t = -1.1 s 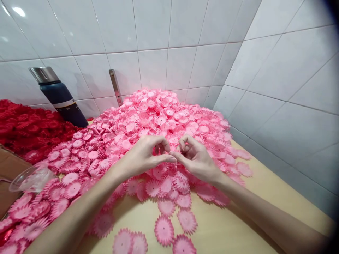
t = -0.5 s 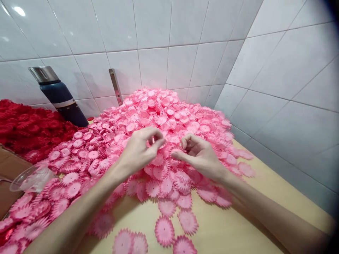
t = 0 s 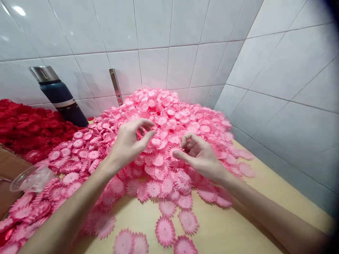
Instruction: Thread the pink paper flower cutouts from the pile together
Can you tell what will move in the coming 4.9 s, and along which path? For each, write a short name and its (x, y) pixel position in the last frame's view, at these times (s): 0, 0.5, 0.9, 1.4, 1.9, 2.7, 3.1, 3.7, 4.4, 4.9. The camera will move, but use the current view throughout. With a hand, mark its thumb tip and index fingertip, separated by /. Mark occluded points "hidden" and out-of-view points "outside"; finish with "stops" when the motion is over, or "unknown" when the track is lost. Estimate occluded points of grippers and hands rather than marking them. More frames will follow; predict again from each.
small stack of pink paper flower cutouts: (177, 149) (176, 153) (177, 148) (176, 148) (175, 153) (175, 155) (173, 155) (176, 150) (175, 150) (172, 154)
left hand: (155, 133)/(157, 130) (176, 158)/(171, 163) (150, 127)/(150, 133) (170, 147)/(165, 148) (176, 159)/(172, 166) (173, 156)/(175, 164) (171, 155)/(171, 158) (147, 121)/(147, 129) (175, 155)/(169, 157) (179, 168)/(169, 171)
right hand: (173, 152)/(181, 148) (171, 155)/(181, 156) (173, 152)/(183, 151) (172, 154)/(184, 150) (171, 155)/(184, 157) (170, 165)/(181, 158) (170, 168)/(175, 157) (176, 152)/(184, 152) (171, 155)/(182, 151) (170, 156)/(188, 155)

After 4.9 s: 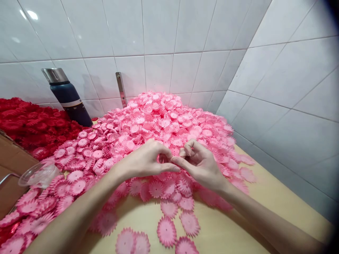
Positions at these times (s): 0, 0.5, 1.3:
small stack of pink paper flower cutouts: (176, 155) (177, 158) (185, 142)
left hand: (182, 170)/(172, 172) (181, 168)/(178, 173) (146, 124)/(141, 127)
right hand: (174, 157)/(191, 157) (174, 160)/(190, 162) (182, 144)/(190, 148)

